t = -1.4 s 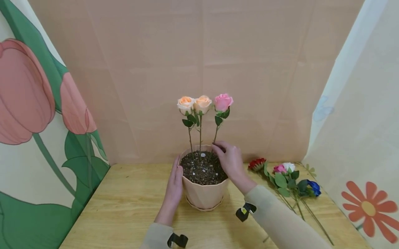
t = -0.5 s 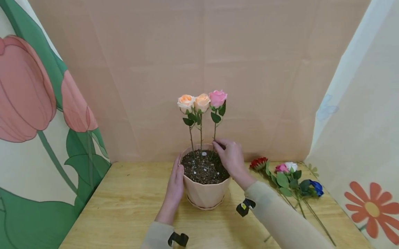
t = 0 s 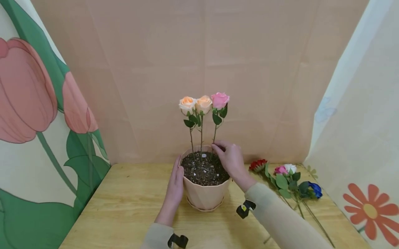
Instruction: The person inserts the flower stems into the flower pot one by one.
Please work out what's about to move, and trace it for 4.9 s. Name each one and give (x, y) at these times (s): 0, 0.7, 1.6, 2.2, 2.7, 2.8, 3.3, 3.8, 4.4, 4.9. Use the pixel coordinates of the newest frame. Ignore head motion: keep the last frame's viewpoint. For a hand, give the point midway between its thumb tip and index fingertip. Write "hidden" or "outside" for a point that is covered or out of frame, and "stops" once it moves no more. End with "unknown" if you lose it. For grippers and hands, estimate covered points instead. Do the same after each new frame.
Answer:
light pink rose: (218, 117) (227, 118) stops
right hand: (219, 145) (226, 143) (269, 151) (297, 168) (305, 190) (304, 194) (300, 202) (294, 205) (293, 207) (297, 201)

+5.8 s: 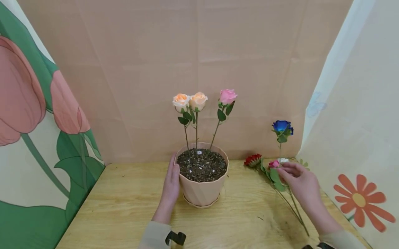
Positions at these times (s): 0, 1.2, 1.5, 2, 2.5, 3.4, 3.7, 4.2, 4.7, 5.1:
blue rose: (281, 145) (259, 95) (248, 96) (233, 107) (226, 111) (220, 113) (217, 115) stops
right hand: (286, 167) (255, 121) (246, 120) (234, 128) (228, 132) (222, 135) (221, 138) stops

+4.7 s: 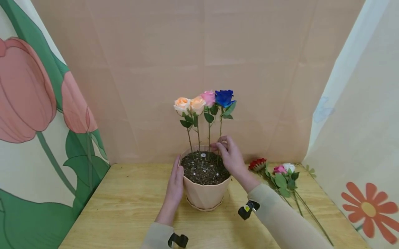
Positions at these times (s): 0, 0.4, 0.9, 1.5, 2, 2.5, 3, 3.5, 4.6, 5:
right hand: (225, 142) (223, 142) (223, 140) (226, 143) (225, 145) (224, 146) (225, 144) (240, 146) (284, 167) (290, 180)

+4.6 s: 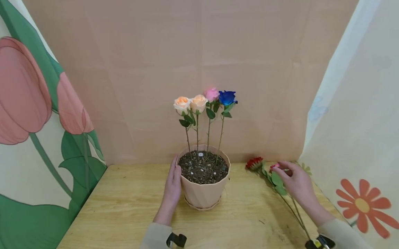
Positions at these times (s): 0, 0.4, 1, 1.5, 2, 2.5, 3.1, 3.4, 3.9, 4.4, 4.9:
red sunflower: (266, 177) (266, 177) (266, 177) (266, 177) (266, 176) (266, 176) (263, 166) (263, 158) (262, 147) (255, 134) (236, 124)
right hand: (282, 165) (288, 178) (287, 189) (286, 195) (286, 197) (285, 196) (280, 187) (276, 182) (269, 172) (258, 160) (237, 146)

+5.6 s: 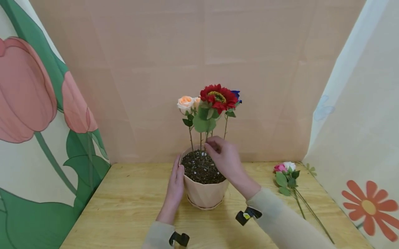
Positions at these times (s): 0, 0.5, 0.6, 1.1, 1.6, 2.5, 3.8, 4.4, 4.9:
red sunflower: (208, 125) (200, 131) (198, 132) (196, 135) stops
right hand: (212, 145) (207, 149) (206, 150) (205, 151) (205, 153) (205, 154) (248, 151) (278, 159) (296, 170)

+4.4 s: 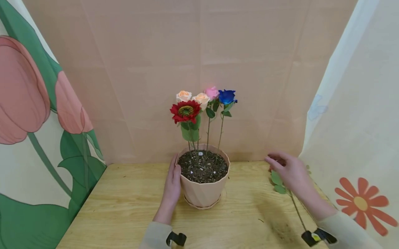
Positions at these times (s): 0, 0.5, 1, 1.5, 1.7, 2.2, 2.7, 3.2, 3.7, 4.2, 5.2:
magenta rose: (283, 176) (283, 176) (283, 176) (283, 176) (283, 176) (283, 176) (283, 176) (283, 176) (283, 177) (288, 173) (278, 146)
right hand: (273, 157) (290, 168) (300, 176) (306, 183) (307, 186) (308, 193) (308, 198) (307, 203) (308, 204) (310, 195) (288, 171)

